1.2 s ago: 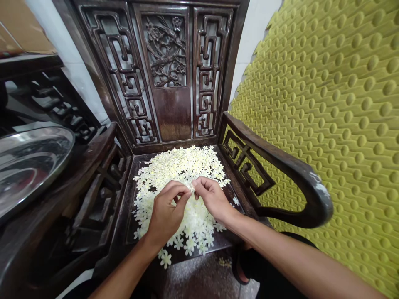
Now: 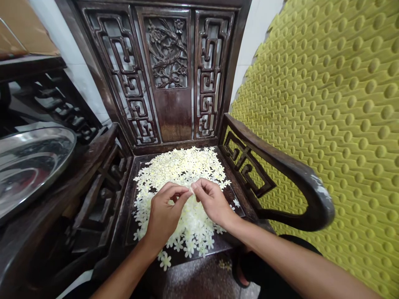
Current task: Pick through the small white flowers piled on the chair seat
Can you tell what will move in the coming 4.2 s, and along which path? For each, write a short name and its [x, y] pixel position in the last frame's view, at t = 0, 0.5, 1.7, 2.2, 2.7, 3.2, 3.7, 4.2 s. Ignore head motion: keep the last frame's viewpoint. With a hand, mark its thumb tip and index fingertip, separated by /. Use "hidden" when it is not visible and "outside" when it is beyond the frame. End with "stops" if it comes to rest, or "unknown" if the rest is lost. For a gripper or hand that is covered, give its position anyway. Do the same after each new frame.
small white flower: [191, 189] [199, 178] [191, 189] [196, 179] [191, 188] stops
right hand: [193, 183]/[198, 197] [201, 170]/[205, 185] [192, 183]/[197, 197] [200, 173]/[202, 187] [193, 182]/[198, 196] [191, 184]/[196, 198] [195, 175]/[198, 189] [192, 181]/[197, 194]

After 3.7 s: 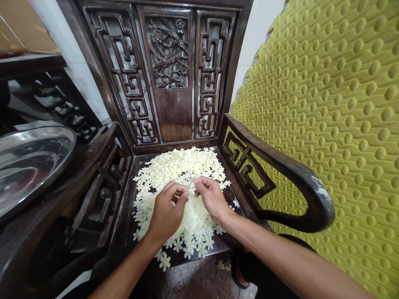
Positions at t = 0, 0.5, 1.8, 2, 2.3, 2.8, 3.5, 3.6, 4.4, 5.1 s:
left hand: [186, 193]/[189, 198] [190, 192]/[189, 191] [171, 182]/[174, 185] [175, 183]/[176, 187] [176, 185]/[177, 192] [177, 187]/[175, 174] [174, 180]/[173, 181] [175, 180]/[174, 182] [179, 184]/[179, 187] [179, 184]/[178, 190]
right hand: [195, 176]/[197, 190] [192, 181]/[197, 195] [201, 175]/[196, 172] [199, 178]/[193, 175] [203, 176]/[199, 175] [189, 181]/[193, 179] [188, 184]/[188, 186] [186, 178]/[185, 179] [180, 188]/[178, 181] [179, 189]/[181, 192]

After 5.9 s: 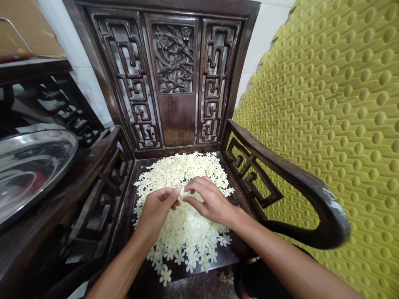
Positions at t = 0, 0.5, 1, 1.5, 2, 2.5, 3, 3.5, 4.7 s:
left hand: [181, 190]/[182, 197] [184, 192]/[181, 203] [189, 196]/[187, 193] [183, 191]/[183, 192] [186, 194]/[185, 199] [186, 194]/[188, 202] [185, 192]/[183, 192] stops
right hand: [186, 199]/[185, 193] [184, 201]/[187, 202] [187, 195]/[191, 195] [187, 198]/[182, 188] [188, 198]/[191, 198] [185, 200]/[192, 198] [184, 196]/[183, 190] [185, 197]/[187, 189] [186, 195]/[191, 202]

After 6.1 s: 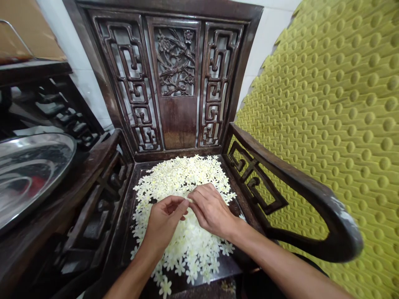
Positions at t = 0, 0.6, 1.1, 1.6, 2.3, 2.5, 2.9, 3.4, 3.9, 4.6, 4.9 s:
left hand: [189, 201]/[189, 203] [182, 196]/[182, 200] [184, 200]/[182, 203] [187, 198]/[189, 206] [189, 201]/[192, 209] [190, 201]/[190, 207] [191, 203]/[192, 207] [187, 199]/[186, 201] [189, 203]/[187, 202] [186, 199]/[185, 195] [186, 199]/[183, 196]
right hand: [191, 202]/[189, 203] [189, 202]/[183, 194] [187, 209]/[182, 200] [189, 204]/[193, 210] [188, 206]/[193, 207] [188, 205]/[194, 207] [188, 207]/[190, 203] [190, 199]/[185, 195] [189, 200]/[191, 203] [186, 199]/[186, 199] [186, 201]/[188, 202]

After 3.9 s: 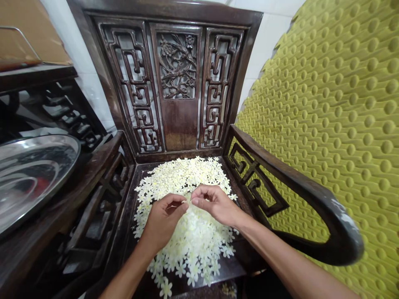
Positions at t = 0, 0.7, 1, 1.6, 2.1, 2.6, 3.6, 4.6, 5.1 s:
left hand: [190, 204]/[188, 204] [188, 200]/[186, 197] [187, 201]/[184, 197] [186, 198]/[187, 198] [184, 198]/[186, 192] [189, 201]/[189, 197] [190, 202]/[187, 206] [188, 199]/[180, 203] [183, 204]/[188, 206]
right hand: [190, 201]/[192, 204] [188, 200]/[187, 200] [187, 203]/[189, 203] [188, 201]/[189, 199] [190, 197]/[188, 195] [192, 197]/[189, 197] [187, 203]/[189, 206] [192, 195]/[189, 207] [187, 202]/[187, 203]

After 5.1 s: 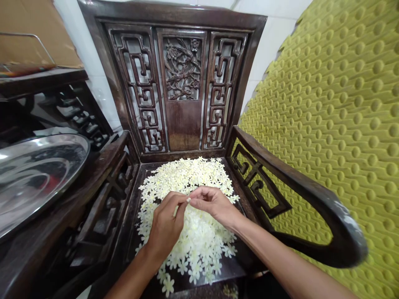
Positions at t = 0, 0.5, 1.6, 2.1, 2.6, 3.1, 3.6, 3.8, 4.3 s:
left hand: [187, 202]/[192, 204] [196, 204]/[194, 208] [192, 200]/[189, 202] [192, 199]/[187, 204] [195, 203]/[191, 206] stops
right hand: [190, 201]/[190, 201] [194, 200]/[196, 210] [195, 196]/[193, 201] [189, 199]/[189, 202] [194, 199]/[194, 206] [196, 192]/[197, 206] [189, 203]/[190, 199] [189, 203]/[190, 198] [192, 198]/[193, 204]

